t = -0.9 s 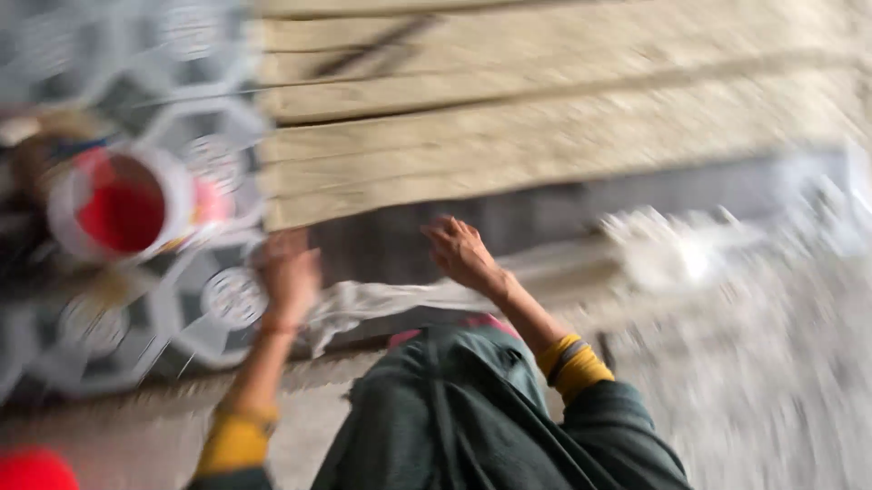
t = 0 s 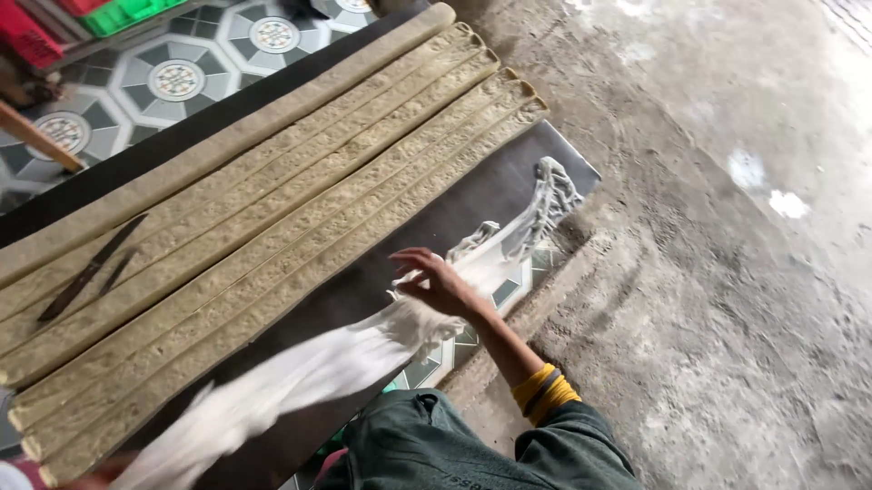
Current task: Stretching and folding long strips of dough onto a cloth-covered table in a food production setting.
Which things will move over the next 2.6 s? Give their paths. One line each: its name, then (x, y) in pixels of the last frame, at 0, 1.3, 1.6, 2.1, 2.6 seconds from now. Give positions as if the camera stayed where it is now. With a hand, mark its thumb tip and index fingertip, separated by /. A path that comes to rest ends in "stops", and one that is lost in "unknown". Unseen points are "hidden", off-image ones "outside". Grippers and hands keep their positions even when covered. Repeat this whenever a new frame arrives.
right hand: (404, 283)/(394, 256) outside outside outside outside

